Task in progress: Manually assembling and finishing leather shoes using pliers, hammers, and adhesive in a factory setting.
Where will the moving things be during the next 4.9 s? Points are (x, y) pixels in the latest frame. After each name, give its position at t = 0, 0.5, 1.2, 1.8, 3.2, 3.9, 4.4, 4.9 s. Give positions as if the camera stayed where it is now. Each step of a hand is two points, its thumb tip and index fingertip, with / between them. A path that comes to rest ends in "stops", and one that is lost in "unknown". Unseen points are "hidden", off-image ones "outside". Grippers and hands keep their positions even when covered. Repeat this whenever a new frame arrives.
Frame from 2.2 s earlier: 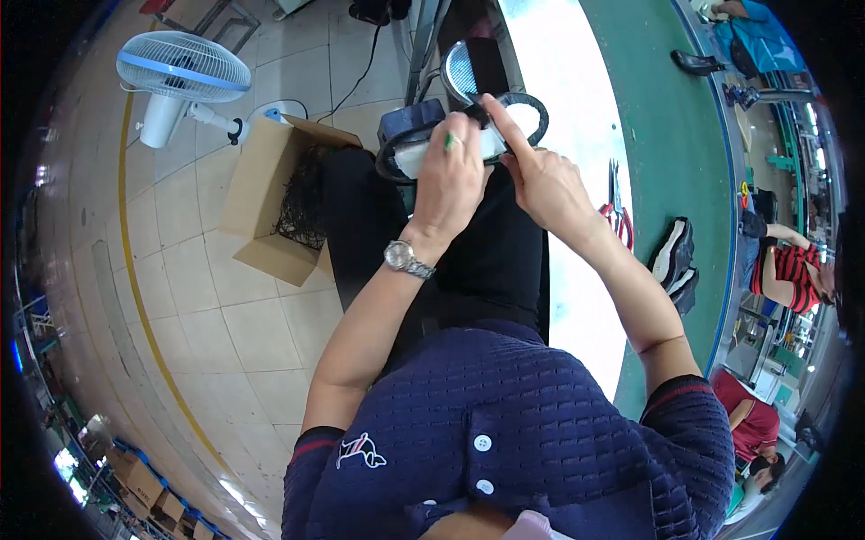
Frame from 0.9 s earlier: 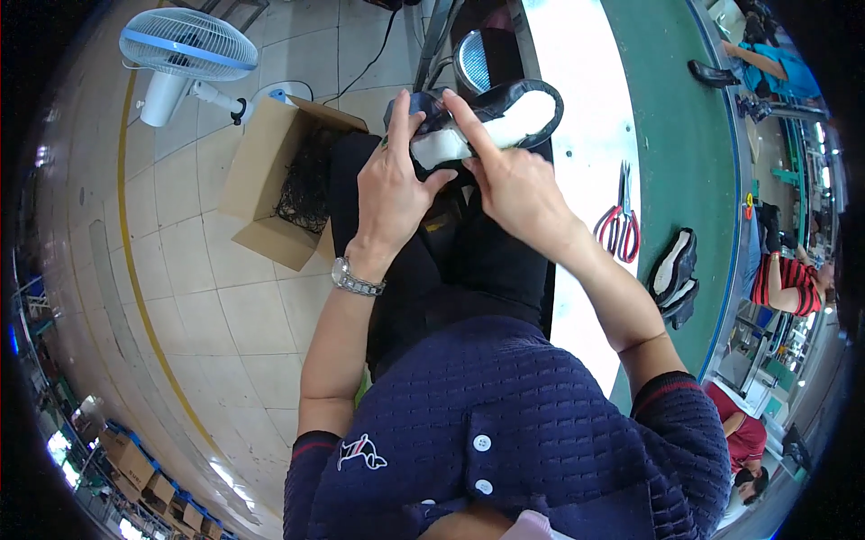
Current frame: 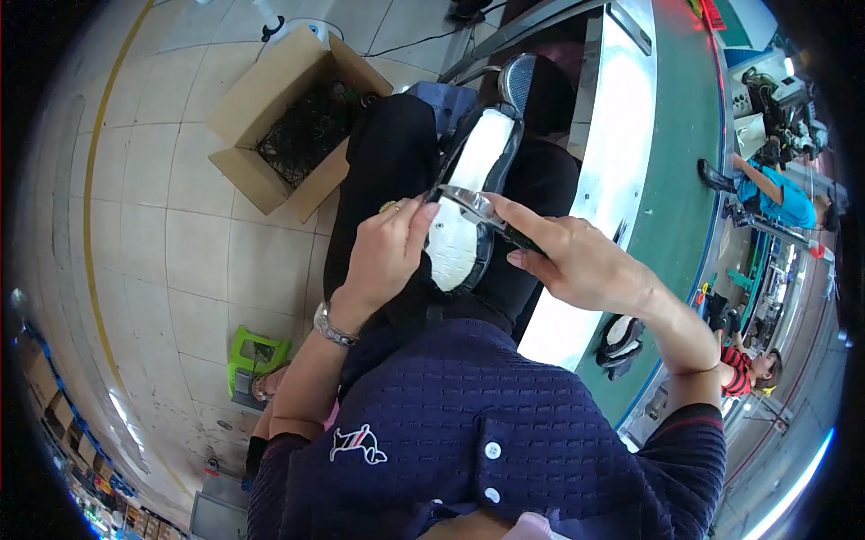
green-handled lasting pliers: (484, 213) (486, 228) (519, 131) (497, 164) (505, 252) (479, 215) (447, 270) (447, 273)
left hand: (434, 210)/(426, 201) (454, 178)/(458, 154) (483, 186)/(467, 142) (482, 200)/(462, 148) (469, 229)/(445, 169) (430, 230)/(441, 194) (463, 292)/(445, 212) (476, 299)/(476, 268)
right hand: (516, 256)/(493, 197) (515, 264)/(489, 209) (533, 171)/(511, 107) (516, 198)/(495, 132) (528, 279)/(491, 225) (496, 246)/(469, 189) (510, 275)/(438, 261) (502, 284)/(445, 276)

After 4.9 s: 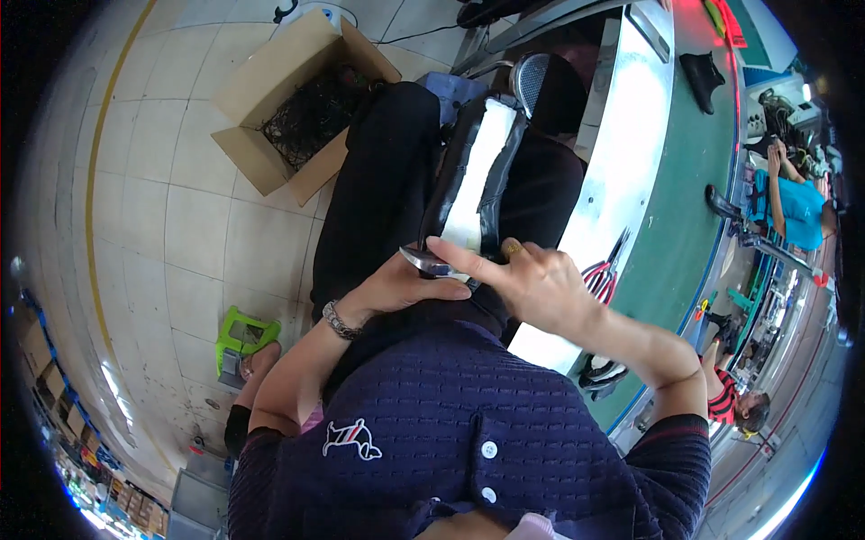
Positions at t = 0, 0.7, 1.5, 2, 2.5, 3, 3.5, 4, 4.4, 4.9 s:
black leather ankle boot with white insole: (473, 189) (462, 185) (470, 195) (482, 216) (476, 237) (467, 255) (449, 213) (566, 227) (649, 274) (641, 295)
green-handled lasting pliers: (435, 265) (426, 277) (564, 174) (563, 265) (509, 308) (498, 301) (588, 212) (581, 229) stops
left hand: (465, 295)/(469, 263) (443, 295)/(451, 272) (497, 217)/(480, 162) (467, 291)/(469, 157) (466, 249)/(465, 174) (510, 236)/(481, 194) (415, 134)/(450, 133) (525, 121)/(550, 153) (509, 153)/(525, 157) (549, 213)/(546, 213)
right hand: (493, 281)/(431, 268) (501, 279)/(439, 257) (553, 208)/(583, 160) (580, 271)/(558, 266) (518, 298)/(494, 317) (516, 308)/(526, 325) (583, 241)/(596, 225) (582, 299)/(607, 241) (653, 292)/(656, 295) (599, 287)/(608, 287)

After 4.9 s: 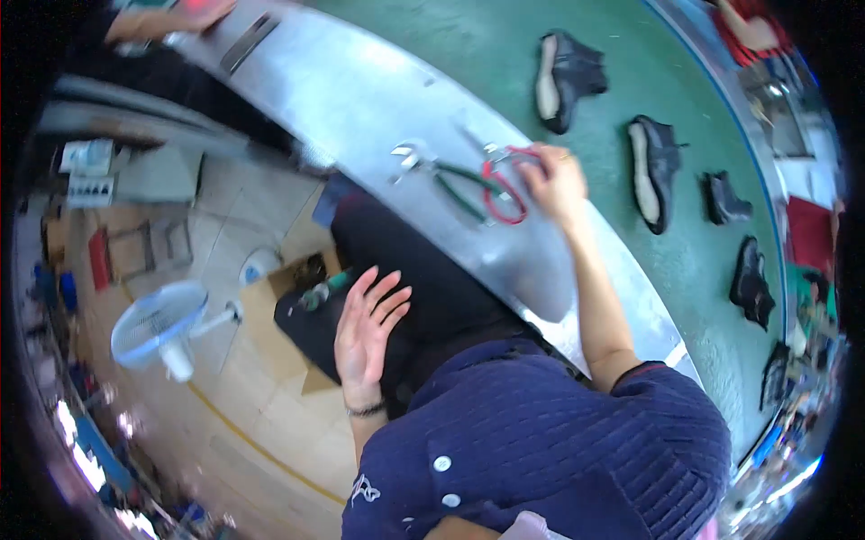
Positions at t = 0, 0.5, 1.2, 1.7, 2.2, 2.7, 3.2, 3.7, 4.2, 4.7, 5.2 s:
red-handled scissors: (500, 169) (581, 189) (496, 223) (494, 252) (485, 267) (471, 263) (456, 258) (556, 217) (484, 174) (458, 162) (477, 170)
left hand: (352, 297)/(373, 270) (409, 291)/(422, 273) (462, 234)/(470, 235) (453, 250)/(442, 280) (441, 279)/(424, 310) (419, 281)/(427, 303) (405, 273)/(425, 284) (485, 208)/(475, 179) (433, 145)/(423, 118) unknown
right hand: (525, 167)/(533, 150) (592, 197)/(593, 195) (513, 228)/(500, 233) (520, 244)/(522, 278) (508, 252)/(503, 281) (497, 244)/(495, 274) (482, 235)/(476, 265) (576, 208)/(570, 227) (506, 181)/(507, 182) (502, 182)/(504, 164) (507, 175)/(508, 157)

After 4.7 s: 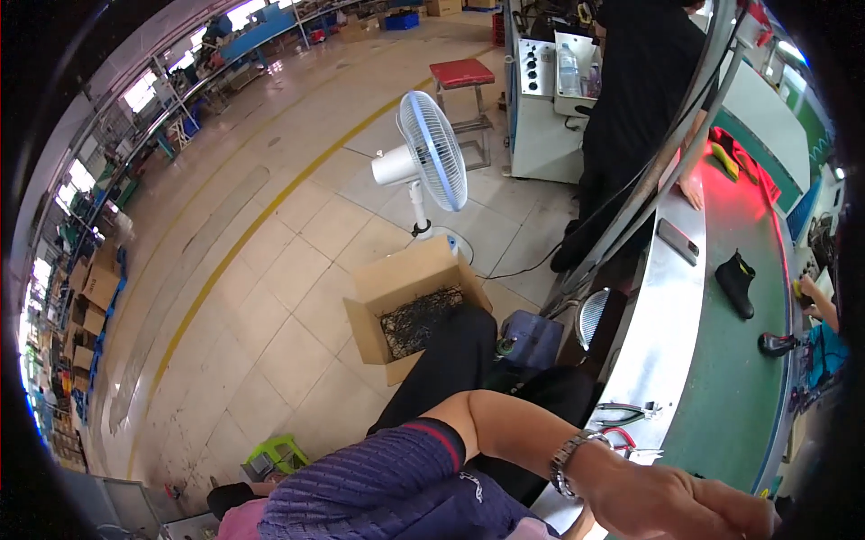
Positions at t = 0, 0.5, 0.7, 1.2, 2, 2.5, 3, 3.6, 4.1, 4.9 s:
right hand: (602, 474)/(613, 471) (613, 477)/(625, 473) (605, 470)/(617, 466) (608, 463)/(619, 464) (609, 460)/(619, 462) stops

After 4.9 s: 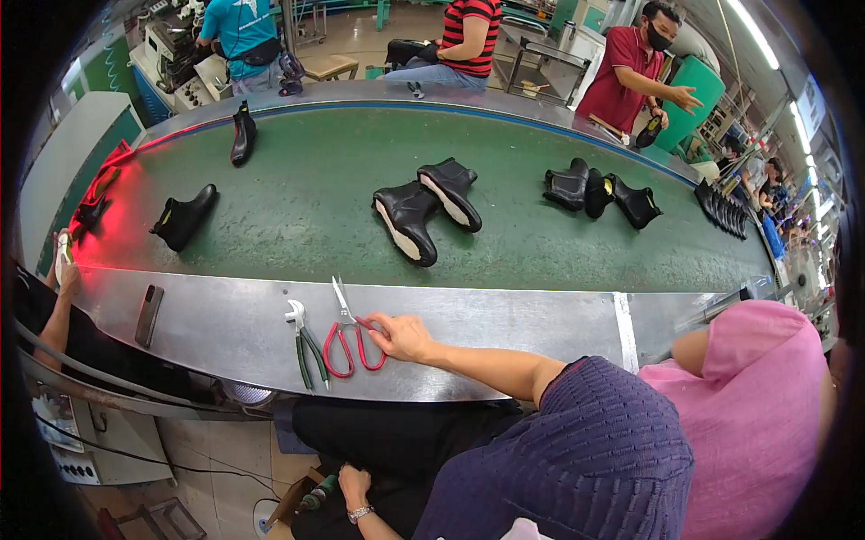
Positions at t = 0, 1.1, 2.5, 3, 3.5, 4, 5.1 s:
black leather ankle boot with white insole: (184, 219) (184, 219) (258, 367) (328, 535) outside outside outside
green-handled lasting pliers: (305, 342) (305, 342) (305, 342) (305, 342) (318, 337) (315, 513) (297, 515)
black zip tie: hidden hidden hidden outside outside (322, 517) (319, 521)
left hand: (360, 472)/(354, 469) (290, 393)/(281, 394) (335, 403)/(240, 362) (394, 535)/(360, 528) outside/(349, 529) (337, 529)/(319, 523) (315, 532)/(297, 525)
right hand: (371, 334)/(368, 321) (263, 289)/(259, 284) (184, 303)/(205, 316) (307, 353)/(304, 307) (300, 338)/(307, 338) (338, 508)/(301, 488) (322, 493)/(289, 494)

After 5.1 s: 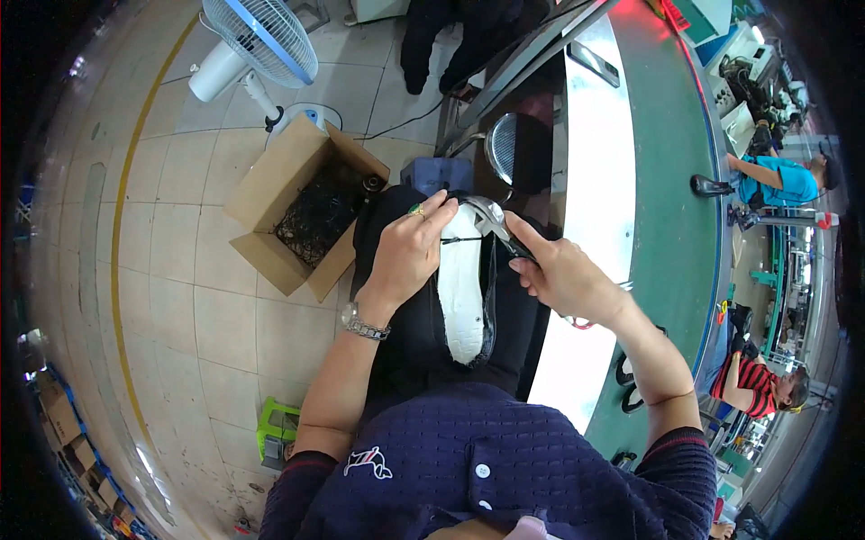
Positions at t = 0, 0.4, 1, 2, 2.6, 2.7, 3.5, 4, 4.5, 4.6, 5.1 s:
black leather ankle boot with white insole: (464, 283) (463, 283) (461, 279) (438, 277) (452, 280) (448, 279) (446, 277) (436, 276) (443, 284) (475, 268) (498, 194)
green-handled lasting pliers: (497, 227) (487, 208) (474, 207) (595, 228) (595, 228) (595, 228) (595, 228) (595, 228) (595, 228) (595, 228) (588, 242)
red-handled scissors: (589, 316) (589, 316) (589, 316) (589, 316) (592, 324) (557, 325) (515, 329) (594, 326) (618, 333) (628, 341) (628, 341)
black zip tie: (461, 239) (458, 241) (461, 238) (444, 237) (458, 239) (453, 239) (444, 248) (295, 167) hidden hidden hidden
left hand: (438, 227)/(452, 206) (434, 227)/(452, 204) (442, 219)/(445, 203) (433, 214)/(425, 186) (439, 241)/(439, 208) (449, 246)/(449, 225) (432, 246)/(436, 243) (296, 176)/(285, 174) (476, 281)/(491, 234) (515, 276)/(527, 235) (532, 177)/(517, 172)
right hand: (522, 265)/(509, 218) (506, 240)/(503, 179) (492, 243)/(495, 184) (588, 260)/(608, 256) (583, 343)/(575, 332) (556, 369)/(534, 337) (506, 333)/(484, 364) (571, 319)/(548, 328) (599, 283)/(613, 282) (589, 237)/(608, 244) (585, 235)/(586, 224)

